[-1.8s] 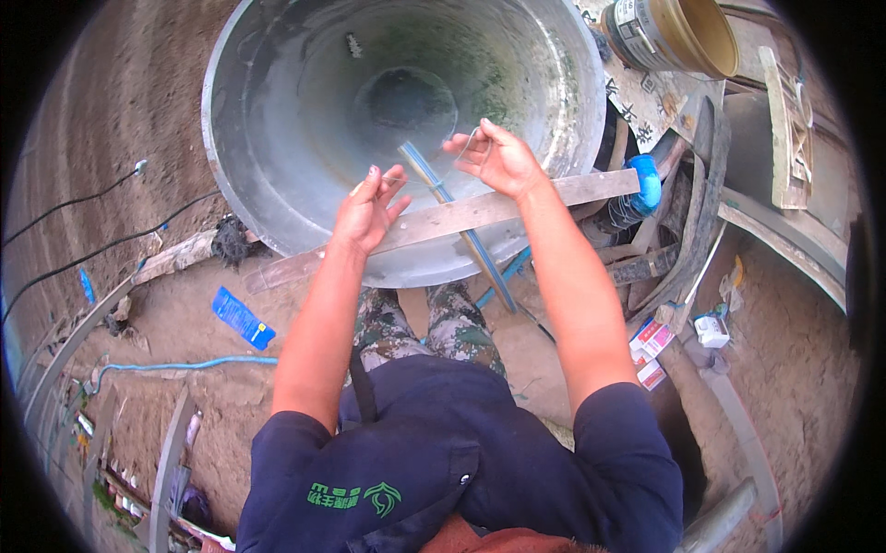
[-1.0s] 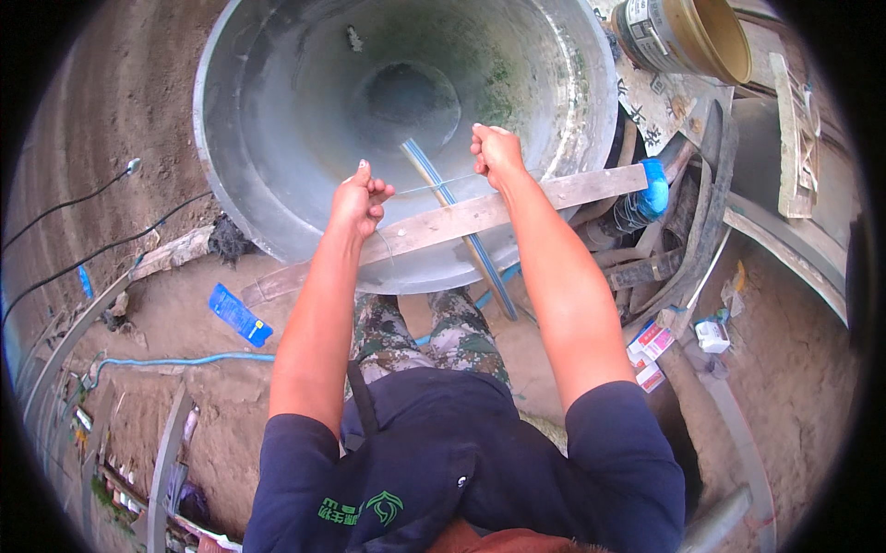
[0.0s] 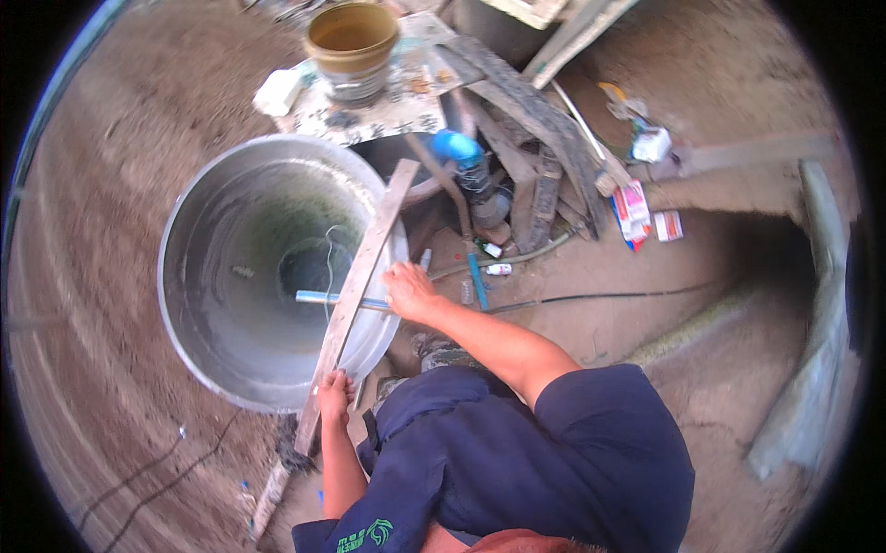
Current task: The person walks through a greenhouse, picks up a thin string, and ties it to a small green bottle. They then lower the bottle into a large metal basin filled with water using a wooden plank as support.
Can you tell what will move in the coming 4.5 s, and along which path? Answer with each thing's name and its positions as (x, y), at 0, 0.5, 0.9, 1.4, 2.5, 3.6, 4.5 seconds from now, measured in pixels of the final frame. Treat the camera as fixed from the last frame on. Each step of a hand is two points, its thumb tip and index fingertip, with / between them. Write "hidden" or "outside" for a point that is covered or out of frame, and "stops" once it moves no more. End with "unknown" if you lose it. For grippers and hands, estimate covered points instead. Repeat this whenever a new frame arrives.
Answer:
thin white string: (330, 293) (331, 290) (326, 319) (320, 330) (319, 335) hidden hidden
left hand: (341, 372)/(345, 373) (346, 378)/(348, 381) (347, 386)/(348, 389) (355, 397)/(356, 401) (366, 391)/(367, 395) (364, 402)/(369, 408) (341, 425)/(344, 431)
right hand: (392, 295)/(390, 285) (473, 377)/(478, 374) (481, 396)/(483, 396) (511, 397)/(510, 397) (509, 389)/(509, 389) (510, 280)/(517, 276) (490, 265)/(498, 256)

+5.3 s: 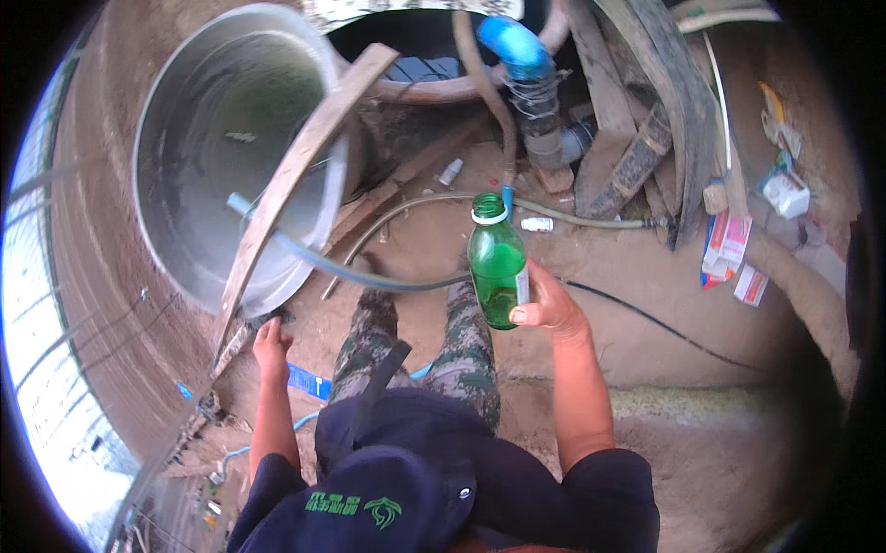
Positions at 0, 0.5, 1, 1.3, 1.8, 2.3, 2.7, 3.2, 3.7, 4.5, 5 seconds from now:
small green bottle: (498, 270) (235, 292) (231, 264) (223, 296) (200, 318) (222, 328) (231, 332) (249, 313) (238, 320) (233, 308) (207, 328)
thin white string: hidden (238, 239) (220, 275) (204, 291) (183, 288) (202, 283) (231, 284) (237, 296) (242, 302) (223, 321) (201, 328)
left hand: (275, 320)/(279, 318) (232, 324)/(243, 319) (212, 339)/(220, 335) (192, 338)/(197, 343) (180, 340)/(187, 340) (213, 350)/(221, 347) (239, 351)/(244, 344) (239, 348)/(242, 341) (242, 349)/(244, 342) (215, 345)/(216, 335) (186, 344)/(187, 333)
right hand: (519, 310)/(494, 251) (229, 333)/(240, 260) (227, 290)/(232, 234) (228, 317)/(225, 263) (215, 341)/(205, 294) (241, 346)/(226, 303) (250, 346)/(235, 307) (263, 326)/(247, 292) (250, 331)/(234, 302) (238, 324)/(233, 285) (210, 290)/(202, 262)

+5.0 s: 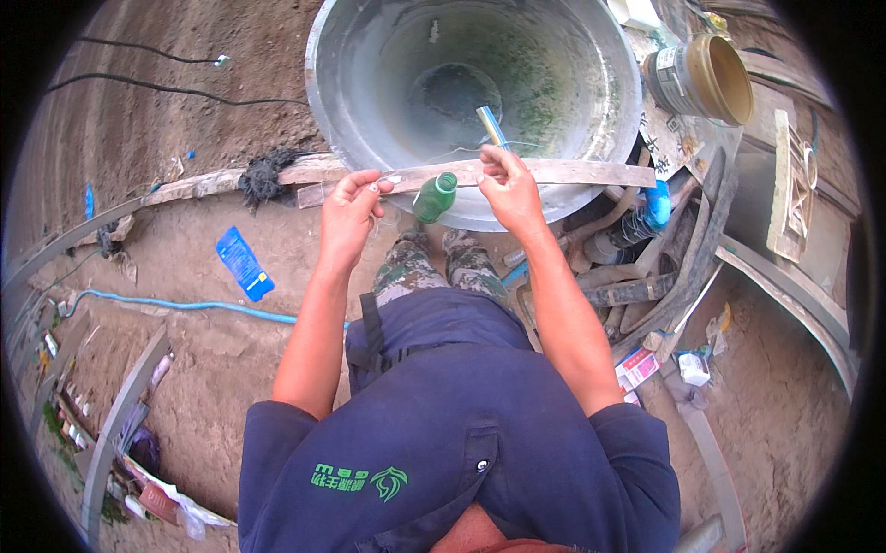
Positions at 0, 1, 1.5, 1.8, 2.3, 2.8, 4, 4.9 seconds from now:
thin white string: (415, 189) (434, 174) (445, 167) (442, 168) (442, 164) (445, 167) (437, 140) (446, 131)
left hand: (377, 186)/(380, 175) (429, 185)/(430, 180) (440, 185)/(445, 180) (443, 182)/(445, 188) (438, 176)/(442, 177) (443, 185)/(442, 175) (405, 137)/(403, 140) (437, 135)/(433, 139)
right hand: (479, 180)/(482, 150) (458, 177)/(457, 163) (459, 190)/(460, 182) (460, 189)/(457, 181) (465, 187)/(460, 176) (460, 177)/(458, 169) (479, 149)/(475, 152) (449, 137)/(448, 134)

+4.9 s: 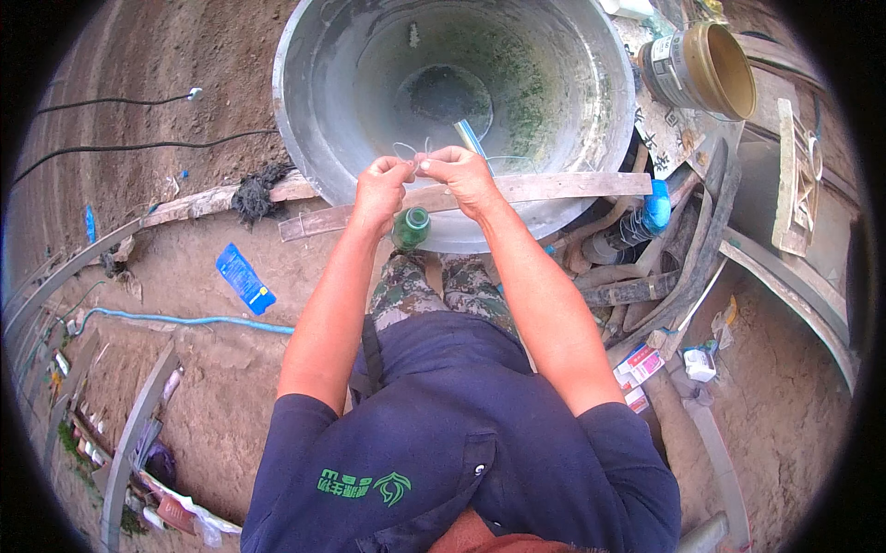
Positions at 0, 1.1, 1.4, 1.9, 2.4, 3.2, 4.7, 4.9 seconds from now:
small green bottle: (410, 228) (418, 224) (425, 222) (425, 222) stops
thin white string: (419, 158) (425, 155) (428, 151) (420, 148) (423, 147) (413, 139) (437, 150) (439, 152)
left hand: (410, 163)/(407, 167) (421, 160)/(418, 163) (422, 157)/(421, 159) (414, 150)/(413, 155) (412, 143)/(416, 154) (405, 144)/(416, 148) (434, 161)/(431, 161) (435, 166)/(431, 167)
right hand: (423, 164)/(423, 160) (454, 138)/(448, 137) (442, 139)/(438, 138) (436, 143)/(432, 142) (431, 150)/(428, 144) (427, 156)/(418, 144) (446, 150)/(446, 150) (452, 157)/(451, 154)

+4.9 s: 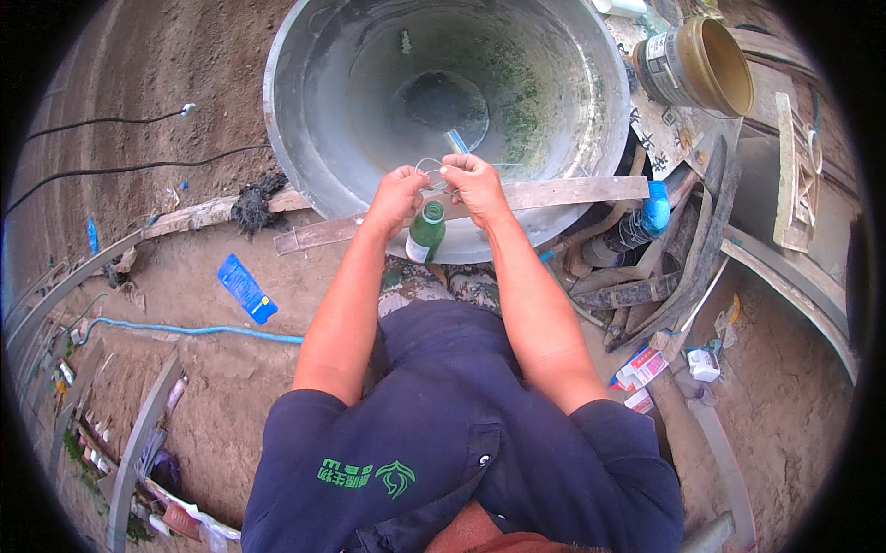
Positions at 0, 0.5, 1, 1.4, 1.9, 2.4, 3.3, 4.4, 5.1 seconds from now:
thin white string: (431, 165) (427, 182) (426, 193) (423, 191) (427, 193) (426, 196) (439, 215) stops
left hand: (427, 179)/(424, 179) (428, 199)/(422, 204) (421, 210)/(416, 218) (419, 209)/(416, 216) (420, 207)/(418, 215) (418, 210)/(417, 213) (423, 219)/(415, 221) (421, 215)/(418, 222) (414, 214)/(413, 211)
right hand: (444, 169)/(443, 166) (445, 188)/(437, 180) (441, 200)/(435, 191) (437, 193)/(432, 188) (440, 193)/(434, 186) (441, 199)/(434, 194) (442, 214)/(442, 207) (434, 215)/(431, 199) (436, 202)/(429, 200)

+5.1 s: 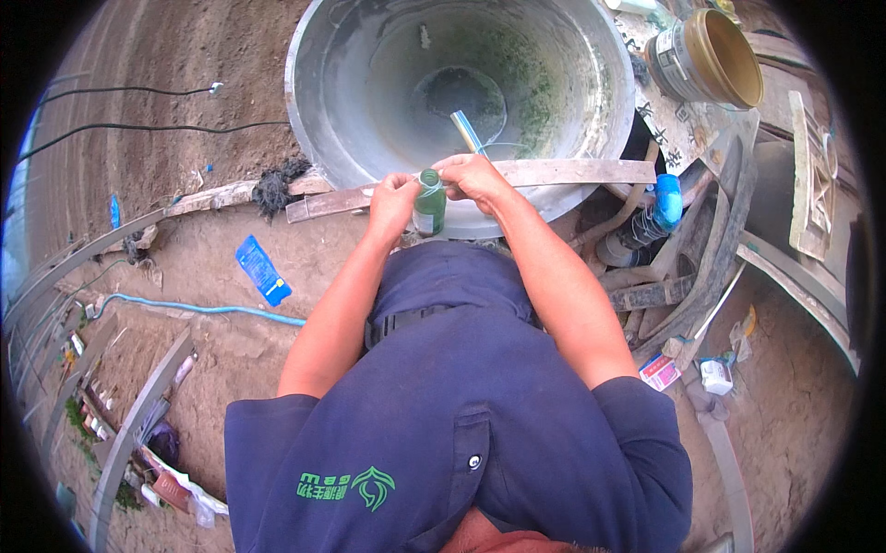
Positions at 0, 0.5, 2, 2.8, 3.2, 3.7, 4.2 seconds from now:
small green bottle: (429, 205) (432, 204) (432, 206) (434, 202) (428, 202) (413, 182) (398, 108)
thin white string: (439, 185) (436, 195) (439, 199) (431, 197) (425, 199) (426, 159) (428, 138)
left hand: (417, 184)/(417, 183) (420, 189)/(421, 193) (418, 198)/(416, 199) (396, 218)/(405, 221) (397, 221)/(404, 223) (379, 165)/(389, 166) (373, 118)/(378, 122)
right hand: (439, 174)/(432, 173) (444, 179)/(438, 177) (458, 203)/(455, 197) (457, 184)/(474, 185) (452, 185)/(470, 186) (453, 161)/(464, 163) (479, 174)/(485, 169)

